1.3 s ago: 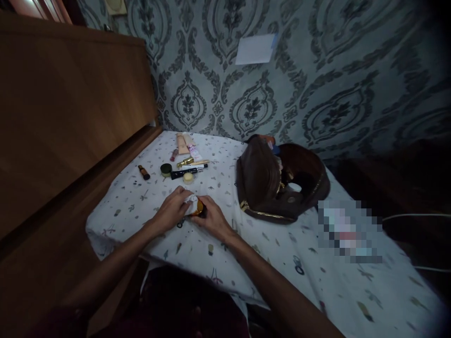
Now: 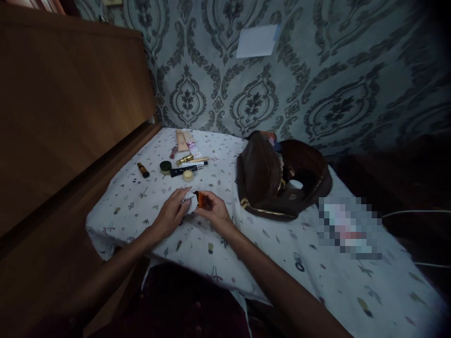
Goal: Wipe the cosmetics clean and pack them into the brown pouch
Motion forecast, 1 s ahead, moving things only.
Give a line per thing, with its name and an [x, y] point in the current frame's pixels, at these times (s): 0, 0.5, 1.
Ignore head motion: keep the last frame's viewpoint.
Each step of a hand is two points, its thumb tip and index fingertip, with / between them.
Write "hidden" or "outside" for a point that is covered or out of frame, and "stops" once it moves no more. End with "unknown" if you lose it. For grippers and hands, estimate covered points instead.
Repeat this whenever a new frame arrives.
white wipe: [191, 201] [183, 198] [185, 193]
amber jar with gold lid: [201, 199] [190, 202] [190, 208]
left hand: [190, 199]/[195, 191] [187, 189]/[186, 187] [193, 190]/[187, 194]

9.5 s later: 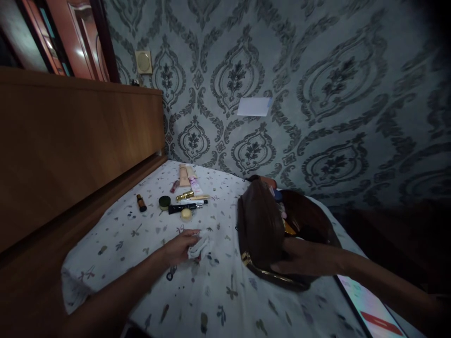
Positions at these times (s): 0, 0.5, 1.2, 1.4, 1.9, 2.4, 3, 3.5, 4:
white wipe: [199, 247] [189, 233] [168, 201] [164, 200] [194, 237] [197, 232] [194, 236] stops
round dark green jar: [164, 202] [164, 202] [180, 220] [185, 226] [199, 243] [198, 241] [198, 242] [202, 242] [204, 239]
left hand: [206, 241]/[205, 244] [196, 228]/[197, 226] [170, 204]/[170, 197] [168, 199]/[167, 194] [198, 240]/[201, 234] [204, 231]/[201, 231] [202, 241]/[196, 235] [199, 239]/[203, 229] [199, 241]/[207, 229]

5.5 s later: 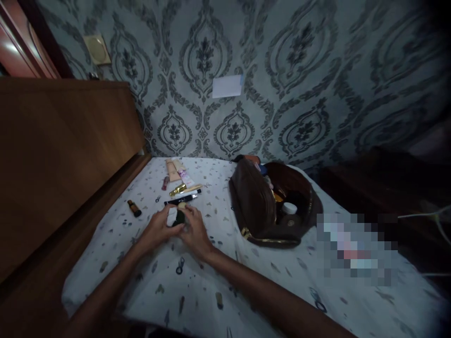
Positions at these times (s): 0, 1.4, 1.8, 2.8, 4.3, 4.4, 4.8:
white wipe: [171, 217] [172, 220] [168, 217] [185, 214] [201, 225] [200, 218] [212, 248]
round dark green jar: [180, 217] hidden [173, 216] hidden [170, 223] stops
pink and white tube: [187, 178] [186, 175] [192, 171] [198, 230] [207, 231] [206, 234] [212, 224]
left hand: [182, 224]/[180, 212] [173, 221]/[173, 210] [172, 217]/[172, 208] [193, 209]/[197, 219] [198, 230]/[211, 219] [197, 222]/[208, 212] [206, 252]/[224, 241]
right hand: [176, 230]/[176, 209] [184, 180]/[189, 174] [187, 172]/[190, 172] [192, 237]/[191, 223] [209, 213]/[207, 216] [207, 213]/[204, 217] [214, 210]/[209, 219]

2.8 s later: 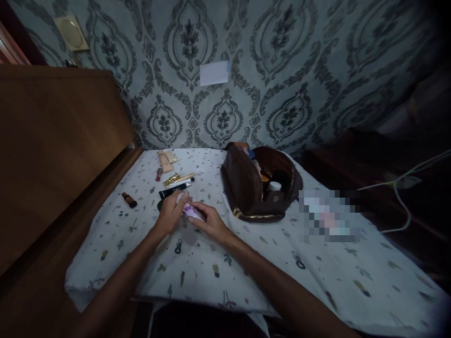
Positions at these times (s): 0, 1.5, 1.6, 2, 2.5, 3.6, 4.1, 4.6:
white wipe: [180, 198] [196, 207] [195, 201] [206, 225] [196, 207] [200, 225] [198, 211] [191, 206]
pink and white tube: [193, 212] [204, 213] [203, 216] [208, 207] [207, 218] [208, 210] [209, 217] [206, 217]
left hand: [188, 192]/[192, 203] [193, 212]/[205, 201] [192, 205]/[202, 194] [202, 229]/[218, 218] [195, 209]/[205, 197] [196, 227]/[210, 217] [197, 216]/[206, 205] [194, 207]/[198, 199]
right hand: [188, 218]/[186, 206] [203, 196]/[201, 199] [201, 197]/[198, 200] [208, 194]/[203, 202] [205, 193]/[199, 202] [205, 194]/[204, 196] [206, 194]/[198, 203] [204, 195]/[194, 196]

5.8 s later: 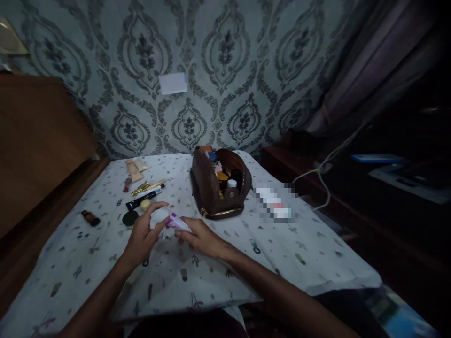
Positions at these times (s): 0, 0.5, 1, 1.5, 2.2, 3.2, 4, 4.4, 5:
white wipe: [160, 218] [200, 208] [217, 216] [215, 220] [218, 222] [218, 223] [220, 222] [200, 224] [136, 198]
pink and white tube: [178, 223] [237, 199] [240, 168] [217, 174] [217, 177] [220, 174] stops
black tube: [141, 200] [141, 200] [141, 200] [141, 200] [141, 200] [141, 200] [141, 200] [141, 200] [149, 195]
left hand: [168, 215]/[167, 206] [207, 202]/[207, 192] [204, 218]/[223, 201] [200, 222]/[220, 205] [199, 225]/[220, 204] [202, 225]/[221, 202] [204, 227]/[223, 201] [186, 229]/[203, 208] [132, 203]/[137, 195]
right hand: [174, 233]/[173, 233] [259, 195]/[254, 206] [251, 161]/[255, 173] [228, 167]/[228, 173] [225, 173]/[226, 175] [222, 167]/[219, 163] [231, 162]/[228, 163] [239, 167]/[234, 171] [196, 219]/[190, 226]

